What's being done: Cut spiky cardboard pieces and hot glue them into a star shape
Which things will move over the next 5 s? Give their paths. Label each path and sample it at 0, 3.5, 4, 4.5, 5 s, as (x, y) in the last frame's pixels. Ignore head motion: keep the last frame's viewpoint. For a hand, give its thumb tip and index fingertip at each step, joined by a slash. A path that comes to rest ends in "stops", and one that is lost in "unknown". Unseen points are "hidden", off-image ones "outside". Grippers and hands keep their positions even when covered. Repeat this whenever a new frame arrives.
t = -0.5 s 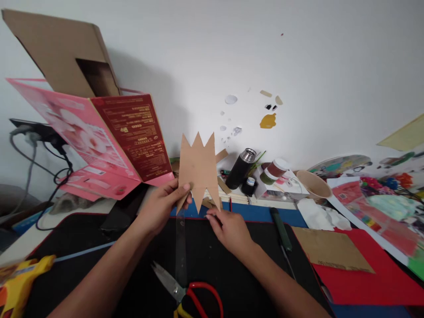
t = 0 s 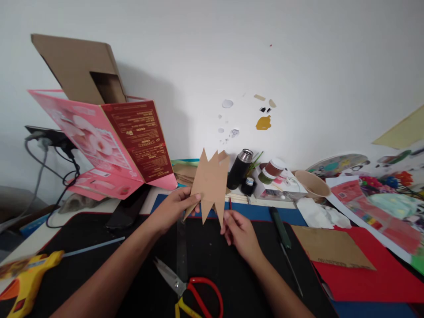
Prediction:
spiky brown cardboard cutout: (211, 184) (214, 227) (213, 228) (220, 209) (217, 225)
right hand: (224, 212)/(218, 218) (222, 233)/(217, 240) (220, 235)/(217, 246) (220, 234)/(217, 244) (225, 231)/(221, 243)

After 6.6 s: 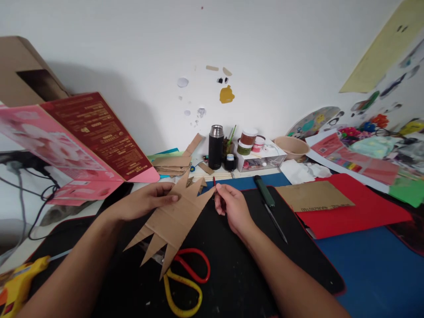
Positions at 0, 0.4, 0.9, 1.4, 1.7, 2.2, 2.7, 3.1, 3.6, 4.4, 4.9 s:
spiky brown cardboard cutout: (176, 216) (174, 215) (175, 217) (173, 216) (174, 216) (176, 215) (176, 217) (196, 192) (204, 180) (201, 181) (179, 171)
left hand: (183, 198)/(185, 199) (180, 197)/(181, 199) (183, 199)/(182, 200) (180, 199)/(182, 199) (181, 199)/(183, 200) (182, 199)/(183, 201) (182, 198)/(186, 197) (179, 193)/(185, 185) (175, 220)/(199, 200) (212, 206)/(213, 211) (168, 170)/(168, 173)
right hand: (217, 182)/(216, 195) (216, 182)/(212, 191) (214, 185)/(212, 192) (216, 182)/(213, 192) (215, 182)/(211, 193) (213, 184)/(214, 198) (204, 192)/(207, 206) (221, 180)/(224, 195) (226, 178)/(229, 191) (223, 180)/(226, 196) (196, 203)/(191, 204)

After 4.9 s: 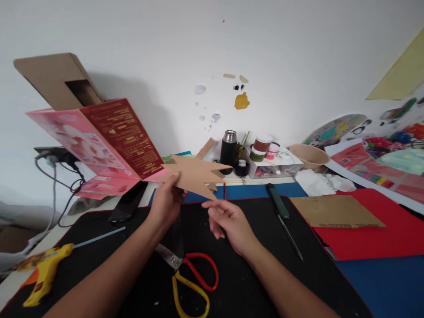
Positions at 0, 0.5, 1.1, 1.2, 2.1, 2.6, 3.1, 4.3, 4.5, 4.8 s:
spiky brown cardboard cutout: (192, 174) (188, 174) (193, 177) (192, 177) (186, 175) (190, 177) (188, 175) (191, 182) (189, 182) (184, 181)
left hand: (183, 172)/(182, 175) (175, 172)/(174, 175) (182, 174)/(182, 178) (181, 174)/(181, 178) (175, 171)/(173, 171) (179, 172)/(177, 173) (177, 171)/(175, 173) (182, 175)/(181, 174) (179, 173)/(179, 170) (174, 171)/(173, 166)
right hand: (208, 208)/(203, 208) (206, 211)/(202, 211) (212, 206)/(209, 208) (213, 206)/(211, 217) (212, 202)/(202, 208) (208, 204)/(204, 213) (206, 207)/(202, 213) (223, 192)/(216, 205) (219, 194)/(214, 208) (214, 199)/(210, 212)

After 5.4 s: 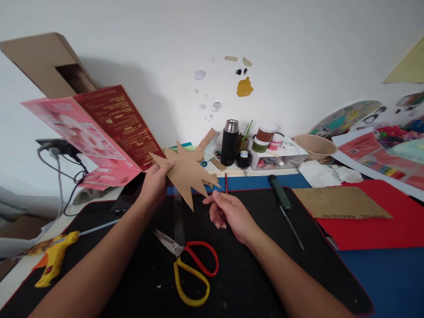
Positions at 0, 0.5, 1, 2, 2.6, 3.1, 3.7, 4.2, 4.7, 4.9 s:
spiky brown cardboard cutout: (187, 171) (190, 173) (192, 170) (172, 159) (168, 184) (175, 183) (175, 185) stops
left hand: (175, 162)/(174, 161) (179, 161)/(182, 163) (171, 164)/(197, 169) (157, 147)/(183, 147) (154, 176)/(173, 174) (164, 176)/(178, 175) (161, 179)/(179, 175) (163, 177)/(184, 178) stops
right hand: (212, 189)/(204, 204) (207, 196)/(204, 206) (211, 193)/(207, 203) (197, 213)/(197, 220) (199, 213)/(197, 219) (199, 212)/(198, 218) (202, 205)/(201, 210) (204, 198)/(202, 206) (201, 200)/(200, 210) (201, 200)/(200, 211)

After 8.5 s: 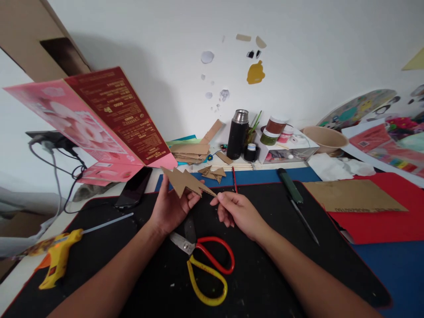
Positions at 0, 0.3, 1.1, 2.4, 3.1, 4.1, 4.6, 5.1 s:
spiky brown cardboard cutout: (185, 182) (185, 182) (184, 181) (175, 176) (186, 183) (189, 208) stops
left hand: (171, 173)/(192, 173) (171, 173)/(192, 173) (168, 173)/(188, 174) (158, 168)/(179, 169) (171, 171)/(191, 176) (98, 226)/(89, 232) unknown

